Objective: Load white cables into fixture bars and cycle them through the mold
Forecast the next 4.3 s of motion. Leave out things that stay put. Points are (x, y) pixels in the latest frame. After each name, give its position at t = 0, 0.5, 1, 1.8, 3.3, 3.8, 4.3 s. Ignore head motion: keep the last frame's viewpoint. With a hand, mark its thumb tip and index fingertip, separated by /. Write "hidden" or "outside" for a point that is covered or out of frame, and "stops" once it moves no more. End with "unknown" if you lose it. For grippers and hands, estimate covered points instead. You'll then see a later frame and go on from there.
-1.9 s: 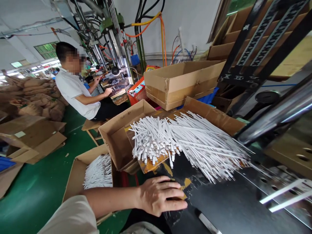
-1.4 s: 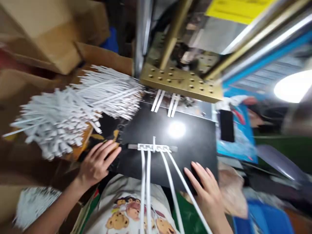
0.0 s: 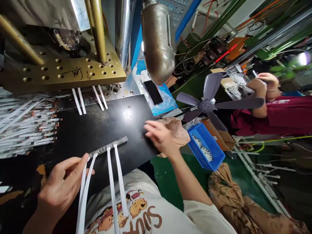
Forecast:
set of four white cables: (101, 189) outside hidden hidden hidden hidden hidden
set of four white cables: hidden hidden hidden (73, 133) (104, 179) (107, 184) (111, 190)

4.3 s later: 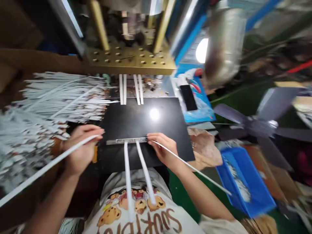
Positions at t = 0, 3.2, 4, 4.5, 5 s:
slotted metal fixture bar: (128, 140) (117, 100) (123, 80) (127, 68) (126, 65)
set of four white cables: (136, 172) (108, 144) (128, 92) (126, 87) (128, 91)
left hand: (101, 139)/(102, 137) (91, 99)/(93, 97) unknown
right hand: (148, 141)/(144, 141) (134, 102)/(126, 93) (140, 69)/(137, 65) (142, 86)/(136, 80) (171, 154)/(164, 144)

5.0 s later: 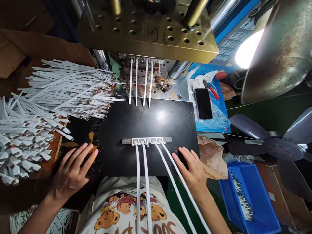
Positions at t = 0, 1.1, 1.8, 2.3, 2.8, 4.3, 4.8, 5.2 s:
slotted metal fixture bar: (147, 140) (147, 140) (147, 140) (146, 139) (142, 144) (136, 149) (136, 149) (135, 147)
set of four white cables: (158, 185) (158, 185) (158, 185) (158, 185) (158, 185) outside hidden hidden
set of four white cables: hidden hidden hidden hidden hidden (120, 114) (123, 183) (134, 175)
white plastic runner: (148, 140) (148, 140) (148, 140) (139, 125) (211, 153) hidden hidden hidden
left hand: (88, 165)/(98, 152) (86, 164)/(98, 150) (113, 165)/(113, 144) (123, 139)/(126, 142) (118, 146)/(127, 137) (4, 117)/outside (130, 164)/(134, 158) (125, 149)/(128, 149)
right hand: (178, 166)/(173, 155) (181, 165)/(174, 154) (172, 165)/(171, 149) (152, 113)/(147, 116) (228, 153)/(224, 148) (135, 122)/(141, 126) (138, 160)/(129, 158) (146, 151)/(140, 151)

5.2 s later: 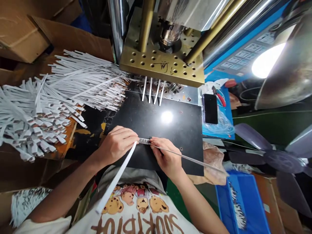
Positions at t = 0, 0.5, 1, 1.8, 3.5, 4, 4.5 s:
slotted metal fixture bar: hidden hidden hidden hidden hidden (170, 90) (178, 136)
slotted metal fixture bar: (144, 140) (145, 139) (143, 140) (143, 140) (143, 140) (143, 140) (137, 138)
set of four white cables: (153, 90) (153, 90) (153, 90) (153, 90) (153, 87) (177, 123) (195, 163)
set of four white cables: (141, 166) (146, 181) (147, 169) (143, 174) (142, 162) (142, 162) (128, 173)
white plastic runner: hidden hidden hidden hidden hidden (173, 86) (180, 134)
left hand: (135, 141)/(138, 142) (139, 143)/(139, 145) (108, 101)/(109, 102) (122, 127)/(124, 124) (156, 45)/(155, 46) (143, 89)/(147, 86) (116, 133)/(119, 137)
right hand: (154, 146)/(150, 144) (152, 148)/(148, 145) (127, 90)/(120, 79) (161, 145)/(157, 145) unknown

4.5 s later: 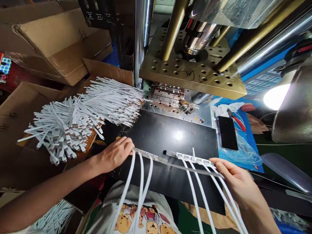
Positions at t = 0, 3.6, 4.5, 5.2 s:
slotted metal fixture bar: (191, 159) (157, 159) stops
set of four white cables: (212, 195) (168, 206) stops
set of four white cables: (137, 192) (164, 109) stops
white plastic runner: (194, 157) (157, 156) stops
left hand: (129, 148)/(131, 152) (107, 167)/(120, 155) (111, 166)/(123, 154) (139, 153)/(142, 154)
right hand: (213, 160)/(207, 161) (185, 192)/(180, 180) (202, 196)/(191, 176) (171, 155)/(167, 160)

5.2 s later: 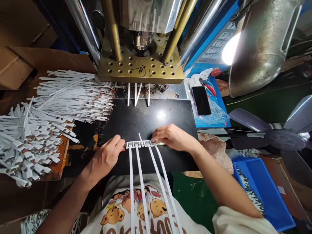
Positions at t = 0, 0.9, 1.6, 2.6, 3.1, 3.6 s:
slotted metal fixture bar: (141, 144) (148, 144) (140, 150) (140, 150) (135, 148) (135, 144)
set of four white cables: (150, 187) (150, 187) (53, 132) hidden hidden hidden
flat white cable: hidden hidden hidden hidden (102, 168) (107, 190)
flat white cable: hidden hidden hidden hidden (163, 183) (149, 187)
left hand: (122, 145)/(126, 145) (133, 158)/(140, 151) (72, 131)/(84, 131) (80, 119)/(85, 125) (113, 130)/(115, 120) (130, 149)/(132, 148)
right hand: (152, 138)/(149, 143) (186, 146)/(181, 138) (105, 128)/(108, 130) (157, 131)/(156, 133) (150, 152)/(145, 153) (143, 148)/(140, 151)

